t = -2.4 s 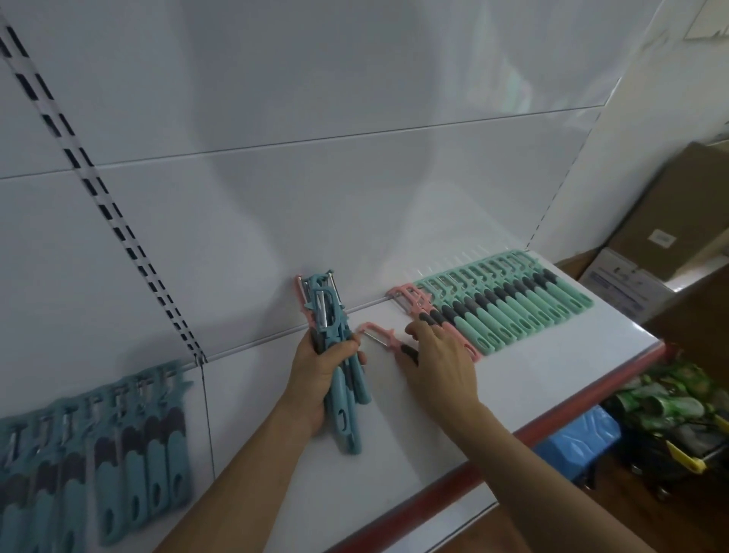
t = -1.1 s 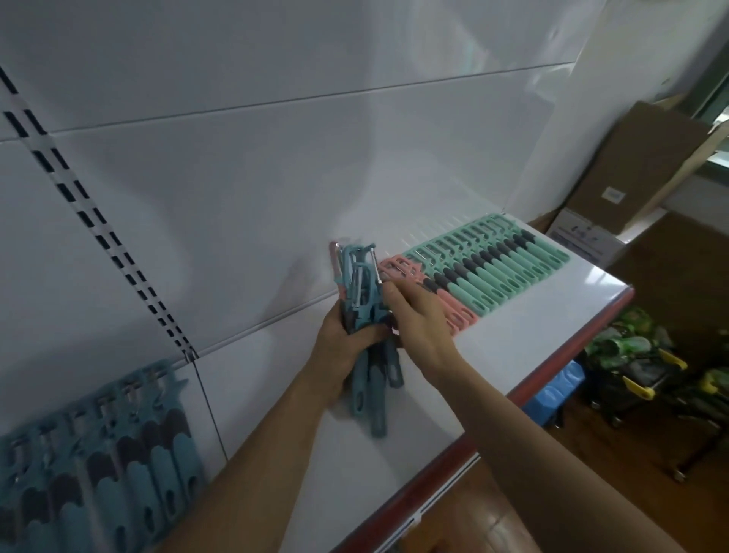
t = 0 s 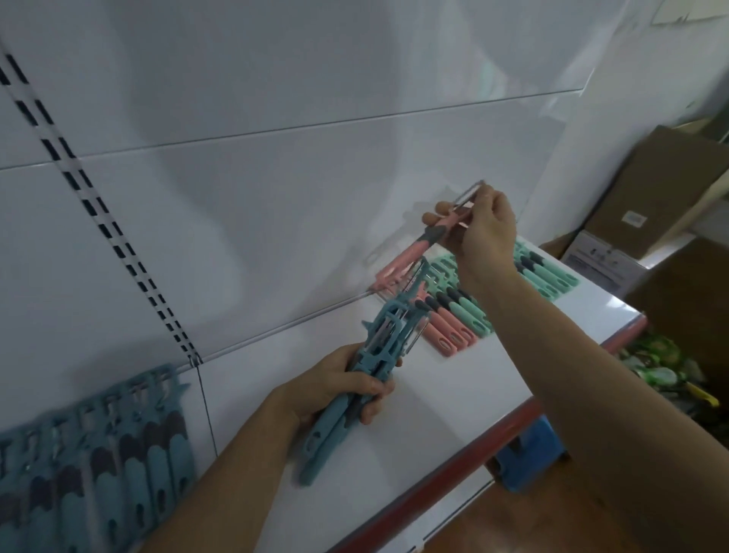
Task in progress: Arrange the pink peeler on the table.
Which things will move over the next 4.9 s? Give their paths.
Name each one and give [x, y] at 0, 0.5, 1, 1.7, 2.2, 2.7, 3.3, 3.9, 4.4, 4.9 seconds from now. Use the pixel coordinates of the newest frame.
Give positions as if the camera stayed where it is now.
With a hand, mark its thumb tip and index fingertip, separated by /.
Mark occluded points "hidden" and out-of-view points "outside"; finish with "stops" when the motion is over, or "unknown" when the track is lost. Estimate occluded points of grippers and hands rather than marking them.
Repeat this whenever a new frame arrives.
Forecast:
pink peeler: [433, 234] [380, 357] [375, 352] [396, 323] [397, 316] hidden hidden [403, 330] [403, 330] hidden
bunch of blue peelers: [367, 371] [333, 351] [331, 351] [331, 351] [333, 353] [339, 360] [293, 395] [187, 460] outside outside
blue peeler: hidden hidden hidden hidden hidden [359, 298] [360, 295] [276, 405] outside outside
left hand: [385, 388]/[399, 365] [356, 357]/[361, 333] [352, 355]/[355, 335] [354, 353]/[355, 329] [355, 352]/[355, 331] [356, 376]/[370, 353] [320, 388]/[328, 348] [211, 414]/[215, 402] outside outside
right hand: [483, 189]/[465, 197] [363, 310]/[360, 299] [375, 350]/[382, 342] [401, 333]/[396, 326] [401, 323]/[397, 323] [371, 300]/[348, 310] [362, 266]/[341, 272] [262, 393]/[272, 363] [45, 499]/[47, 483] outside

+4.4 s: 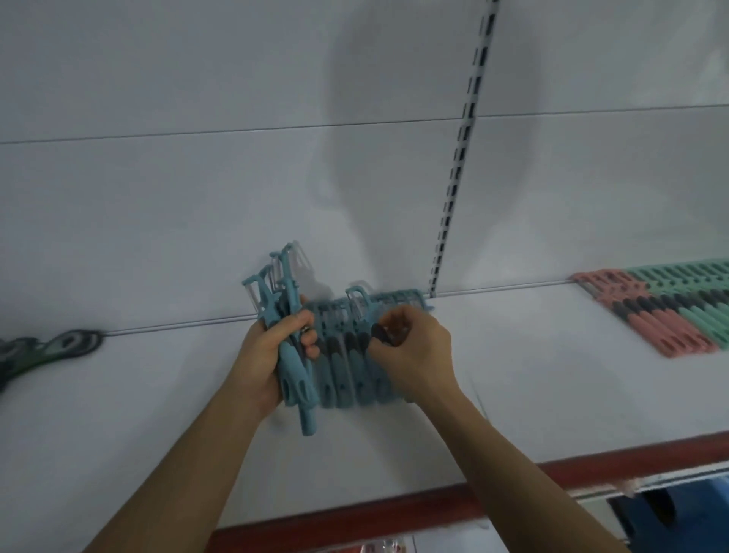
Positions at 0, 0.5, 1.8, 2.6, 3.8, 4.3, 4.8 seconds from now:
bunch of blue peelers: [287, 336] [233, 357] [198, 363] [196, 368] stops
blue peeler: [377, 333] [286, 351] [242, 348] [242, 348] [242, 348] hidden hidden
blue peeler: hidden hidden [259, 339] [268, 355] [253, 349] hidden hidden
blue peeler: hidden hidden hidden hidden [209, 367] [262, 350] [264, 355]
left hand: [311, 315]/[310, 303] [250, 350]/[261, 334] [212, 349]/[228, 334] [208, 354]/[227, 332] [213, 351]/[214, 343] [204, 346]/[225, 326] [201, 345]/[217, 329]
right hand: [374, 342]/[381, 331] [298, 363]/[303, 353] [275, 363]/[273, 352] [275, 373]/[277, 362] [203, 381]/[206, 371] [263, 361]/[264, 352] [262, 352]/[269, 352]

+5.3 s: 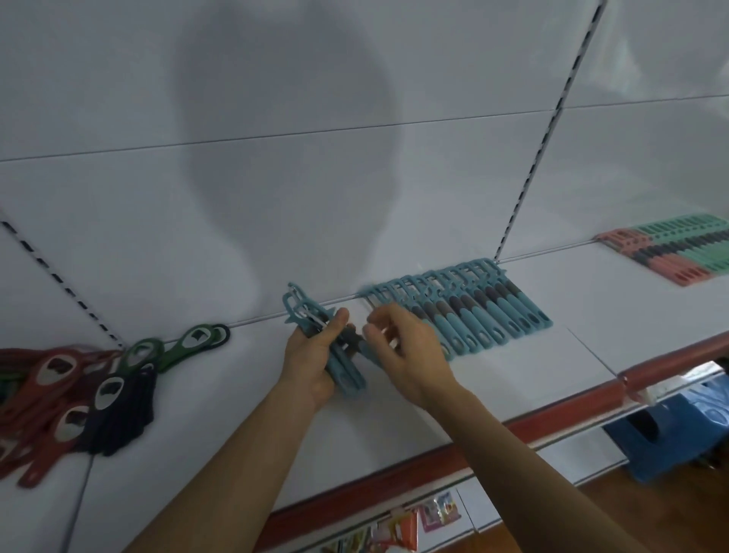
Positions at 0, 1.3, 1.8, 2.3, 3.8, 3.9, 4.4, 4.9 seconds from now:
bunch of blue peelers: [328, 342] [317, 330] hidden hidden hidden hidden hidden hidden
blue peeler: [354, 340] hidden hidden hidden [380, 328] stops
blue peeler: hidden [339, 336] [368, 332] stops
blue peeler: hidden hidden [301, 344] [311, 349] [350, 333] stops
left hand: [348, 313]/[340, 314] [335, 322]/[345, 320] [299, 316]/[323, 324] [311, 323]/[320, 323] [310, 337]/[321, 312] [311, 336]/[324, 311] [311, 335]/[330, 312] [312, 336]/[333, 313]
right hand: [369, 328]/[371, 327] [336, 335]/[344, 342] [374, 348]/[372, 335] [367, 336]/[367, 333] [360, 353]/[357, 344] [358, 353]/[357, 346] [369, 347]/[374, 338] [402, 361]/[399, 362]

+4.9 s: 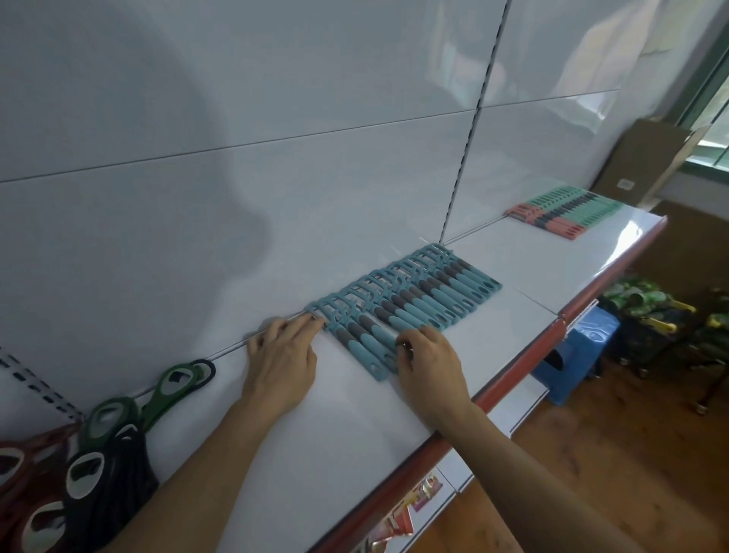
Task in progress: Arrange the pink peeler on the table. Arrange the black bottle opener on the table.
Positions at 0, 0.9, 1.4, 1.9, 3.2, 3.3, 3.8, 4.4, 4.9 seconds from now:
pile of bottle openers: [74, 479] [74, 479] [74, 479] outside outside outside outside outside outside
left hand: [305, 347]/[320, 319] [325, 352]/[281, 319] outside outside outside outside outside outside outside
right hand: [404, 346]/[399, 348] [393, 315]/[389, 301] [100, 447]/[82, 418] outside outside outside outside outside outside

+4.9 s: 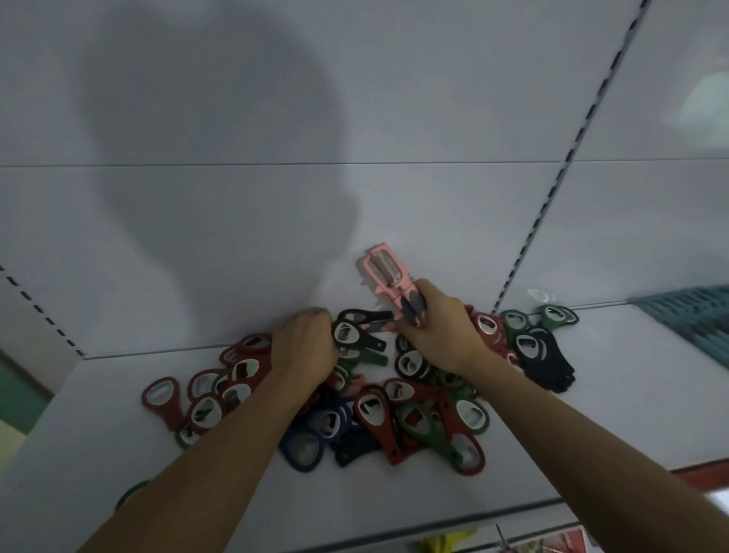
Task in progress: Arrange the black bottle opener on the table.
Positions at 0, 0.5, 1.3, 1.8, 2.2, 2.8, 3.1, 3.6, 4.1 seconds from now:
pile of bottle openers: [364, 388] [377, 369] [377, 369] hidden hidden hidden hidden hidden hidden
bunch of pink peelers: [408, 301] [442, 296] outside outside outside outside outside outside outside
pink peeler: [374, 324] [372, 298] hidden hidden hidden hidden hidden hidden hidden
left hand: [326, 335]/[325, 334] [346, 272]/[348, 271] outside outside outside outside outside outside outside
right hand: [398, 317]/[405, 295] [428, 317]/[435, 305] outside outside outside outside outside outside outside

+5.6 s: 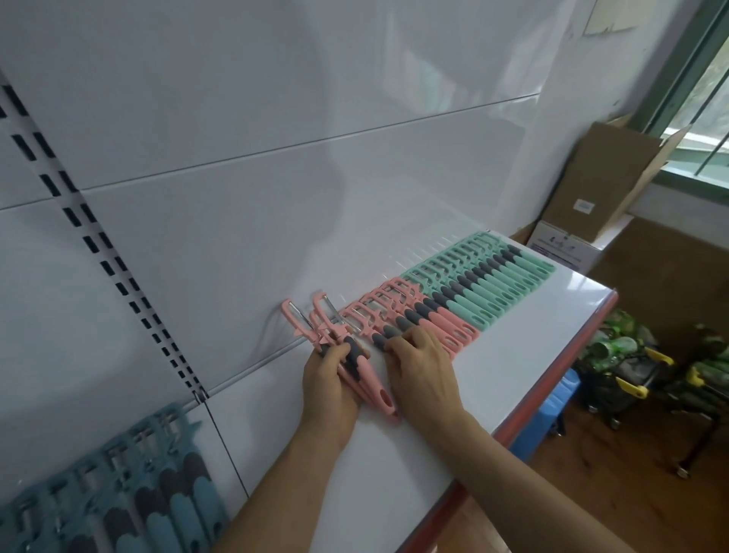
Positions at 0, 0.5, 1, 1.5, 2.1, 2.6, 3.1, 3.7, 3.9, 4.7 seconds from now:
bunch of pink peelers: [345, 356] [338, 361] [333, 376] [336, 376] hidden hidden hidden hidden hidden hidden
pink peeler: hidden hidden hidden hidden [377, 345] [356, 353] [354, 359] stops
pink peeler: hidden hidden hidden hidden [296, 376] [306, 393] [312, 392] [342, 380] [355, 362] [341, 370]
left hand: [347, 350]/[355, 346] [354, 346]/[358, 334] [327, 357]/[338, 349] [338, 359]/[345, 350] [309, 366]/[321, 357] [303, 371]/[322, 378] [306, 367]/[328, 369] [333, 372]/[348, 364] [339, 373]/[346, 360] [303, 384]/[300, 357]
right hand: [388, 349]/[387, 348] [380, 352]/[378, 341] [392, 359]/[385, 351] [387, 356]/[383, 361] [384, 360]/[385, 352] [372, 368]/[365, 353] [370, 373]/[362, 363] [359, 375]/[357, 388] [375, 370]/[369, 375] [359, 393]/[354, 378]

